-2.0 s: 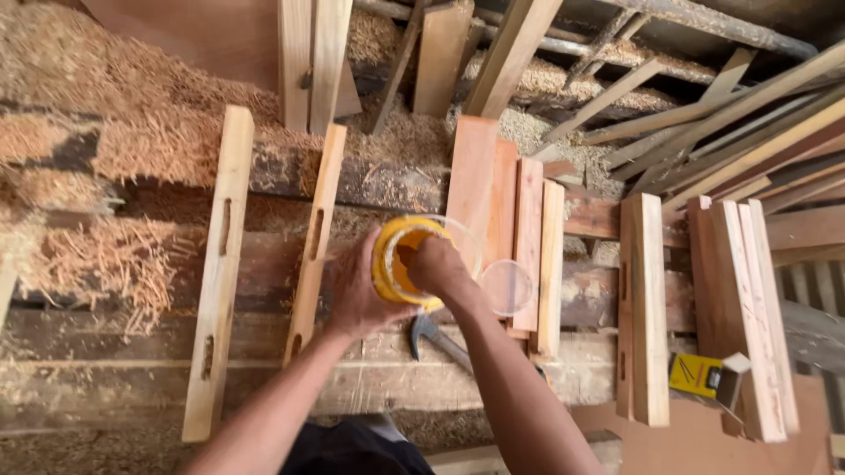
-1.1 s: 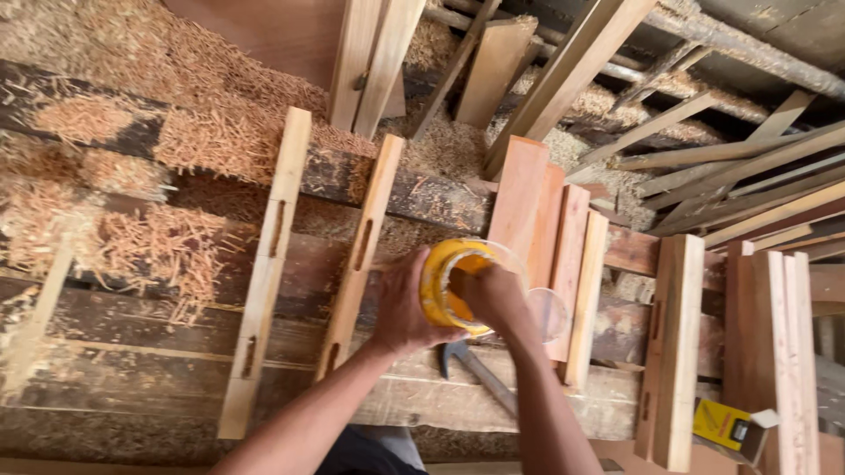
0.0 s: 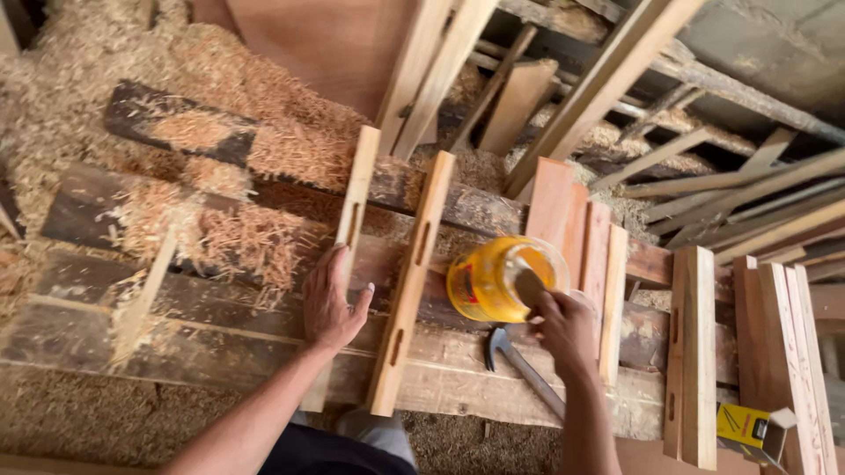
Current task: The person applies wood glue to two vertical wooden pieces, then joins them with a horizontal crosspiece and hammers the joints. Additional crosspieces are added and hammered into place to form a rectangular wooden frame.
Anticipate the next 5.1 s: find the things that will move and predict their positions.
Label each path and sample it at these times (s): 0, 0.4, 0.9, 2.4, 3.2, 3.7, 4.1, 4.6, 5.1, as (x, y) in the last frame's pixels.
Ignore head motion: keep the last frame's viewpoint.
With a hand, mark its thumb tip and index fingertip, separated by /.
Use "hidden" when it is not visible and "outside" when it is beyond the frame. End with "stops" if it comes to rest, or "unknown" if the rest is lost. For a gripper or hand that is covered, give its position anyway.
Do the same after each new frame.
small wooden glue spatula: (529, 288) (459, 279) (372, 246) (516, 291) (523, 285) (527, 282) (492, 304) (368, 334) (356, 339)
pale wooden beam with two mortises: (342, 257) (342, 263) (346, 262) (330, 267) (330, 267) (330, 267) (330, 274) (339, 251) (341, 248)
left hand: (370, 284)/(341, 243) (371, 281)/(325, 233) (358, 285)/(327, 241) (429, 308)/(396, 247) (508, 316)/(461, 247) (486, 326)/(445, 264) (374, 337)/(325, 284) (340, 354)/(293, 303) (336, 358)/(294, 307)
right hand: (543, 298)/(535, 297) (476, 299)/(464, 302) (383, 252)/(376, 263) (531, 303)/(515, 312) (468, 274)/(467, 272) (546, 285)/(536, 298) (511, 317)/(499, 332) (390, 342)/(385, 362) (373, 344)/(369, 360)

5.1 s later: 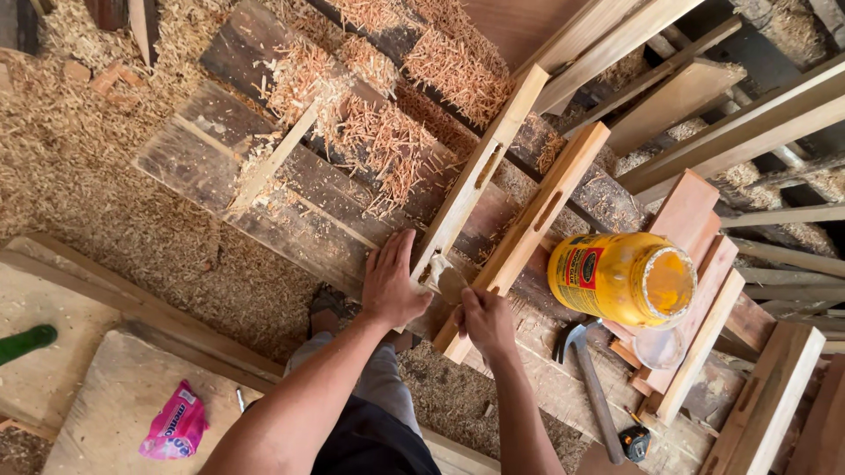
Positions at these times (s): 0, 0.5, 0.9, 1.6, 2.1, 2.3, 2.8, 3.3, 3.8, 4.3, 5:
small wooden glue spatula: (450, 281) (438, 275) (443, 285) (446, 295) (578, 303) (647, 303) (634, 286) (625, 272) (649, 283) (508, 201) (492, 195)
pale wooden beam with two mortises: (474, 186) (475, 182) (473, 184) (475, 188) (467, 203) stops
left hand: (427, 291)/(406, 227) (424, 296)/(405, 230) (422, 303)/(412, 237) (425, 305)/(411, 235) (516, 302)/(508, 233) (572, 316)/(565, 237) (628, 313)/(611, 231) (595, 305)/(565, 236) (495, 261)/(465, 206) (464, 232)/(445, 189) (462, 239)/(446, 193)
right hand: (466, 292)/(455, 305) (441, 274)/(439, 299) (456, 285)/(450, 303) (455, 301)/(445, 313) (595, 321)/(573, 334) (659, 318)/(636, 326) (573, 271)/(573, 270) (631, 275)/(639, 297) (664, 306)/(643, 318) (525, 211)/(511, 225) (498, 198)/(495, 218)

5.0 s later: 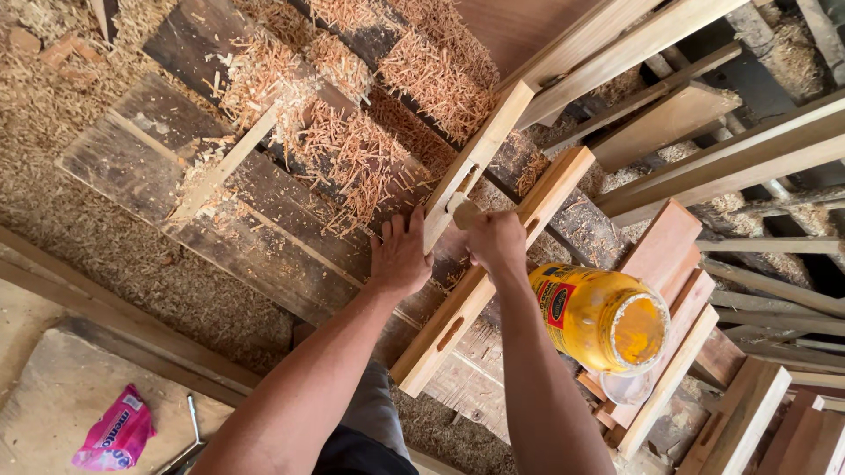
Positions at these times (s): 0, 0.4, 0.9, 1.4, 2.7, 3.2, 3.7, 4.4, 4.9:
small wooden glue spatula: (466, 214) (464, 214) (463, 196) (632, 336) (640, 339) (537, 254) (523, 253) (504, 260) (619, 338)
orange-toned wooden beam with two mortises: (481, 286) (481, 286) (481, 286) (481, 286) (493, 267) (480, 268) (485, 270) (489, 268) (494, 264)
left hand: (432, 257)/(418, 208) (433, 255)/(420, 207) (428, 255)/(411, 205) (508, 305)/(495, 234) (505, 291)/(489, 232) (474, 293)/(471, 237) (490, 294)/(472, 242) (486, 292)/(475, 240) (523, 327)/(517, 252)
right hand: (473, 218)/(468, 239) (475, 228)/(470, 224) (470, 192)/(457, 215) (644, 350)/(617, 358) (655, 356)/(631, 367) (549, 270)/(530, 283) (537, 262)/(526, 270) (513, 264)/(506, 279) (634, 353)/(619, 357)

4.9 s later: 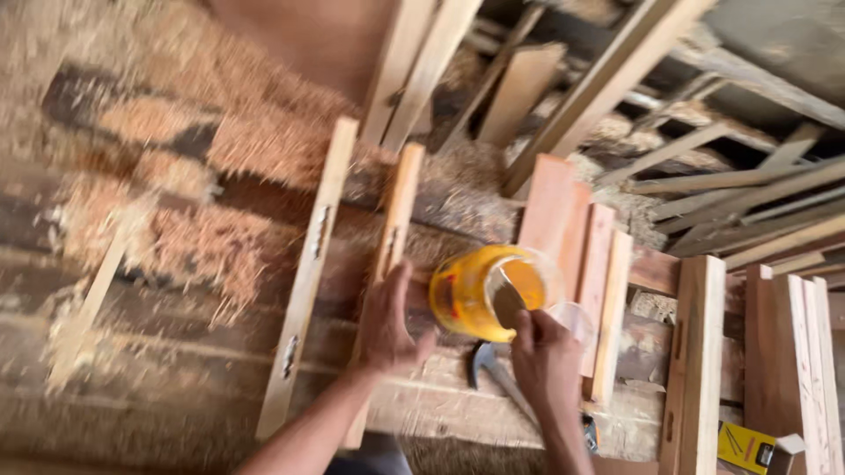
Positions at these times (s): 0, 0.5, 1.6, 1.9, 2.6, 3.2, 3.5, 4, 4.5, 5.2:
yellow glue jar: (488, 293) (505, 287) (494, 293) (494, 293) (494, 293) (507, 294) (502, 289) (494, 288) stops
small wooden glue spatula: (508, 302) hidden (470, 301) (415, 279) (403, 279) (519, 280) (525, 284) (535, 291) (545, 297) (406, 371)
left hand: (431, 329)/(400, 263) (501, 332)/(462, 251) (407, 315)/(362, 269) (398, 306)/(370, 276) (393, 311)/(371, 280) (507, 340)/(465, 253) (512, 338)/(470, 254) (508, 337)/(463, 255) (414, 373)/(364, 308) (391, 395)/(337, 339)
right hand: (522, 310)/(519, 318) (461, 289)/(469, 288) (491, 311)/(481, 328) (430, 284)/(425, 296) (408, 280)/(405, 280) (536, 277)/(535, 282) (468, 279)/(481, 277) (484, 266)/(489, 263) (570, 304)/(559, 321) (425, 376)/(417, 392)

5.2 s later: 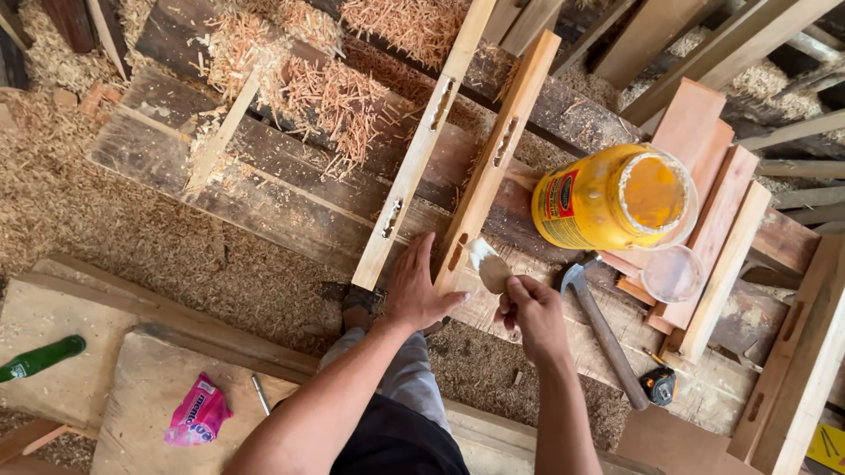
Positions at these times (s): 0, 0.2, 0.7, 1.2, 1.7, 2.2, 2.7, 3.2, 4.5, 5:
small wooden glue spatula: (492, 270) (488, 273) (464, 256) (463, 266) (472, 268) (481, 270) (482, 256) (453, 167) (95, 164) hidden
left hand: (471, 291)/(426, 228) (472, 293)/(425, 229) (467, 288)/(429, 232) (454, 291)/(438, 232) (469, 276)/(446, 230) (468, 294)/(440, 240) (463, 297)/(431, 236) (416, 220)/(386, 189) (111, 173)/(113, 170) (132, 104)/(142, 102)
right hand: (512, 279)/(500, 293) (505, 282)/(493, 294) (468, 251)/(464, 284) (468, 264)/(463, 297) (440, 255)/(439, 272) (497, 270)/(490, 285) (499, 264)/(494, 270) (476, 191)/(460, 201) (210, 162)/(213, 167) (257, 140)/(257, 143)

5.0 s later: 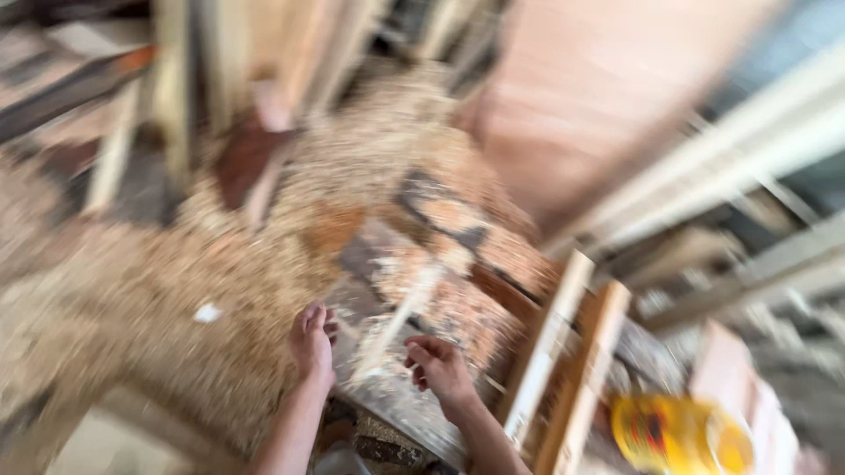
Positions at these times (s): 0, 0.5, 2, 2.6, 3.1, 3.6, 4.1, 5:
yellow glue jar: (680, 435) (680, 435) (680, 435) (680, 435) (680, 435) (680, 435) (670, 432) (699, 445)
pale wooden beam with two mortises: (544, 354) (544, 354) (444, 297) (461, 301) (459, 310) stops
orange-toned wooden beam with two mortises: (581, 389) (574, 406) (547, 371) (581, 401) (577, 399) (590, 400) stops
left hand: (318, 303)/(320, 299) (501, 379)/(485, 364) (435, 328)/(424, 287) (449, 341)/(447, 299) (478, 353)/(487, 315) (556, 414)/(556, 405) (663, 423)/(637, 382) outside/(657, 414)
right hand: (413, 349)/(405, 347) (565, 441)/(554, 442) (517, 388)/(562, 367) (542, 411)/(592, 394) (543, 422)/(583, 409) (654, 462)/(632, 472) (702, 448)/(707, 463) outside/(691, 452)

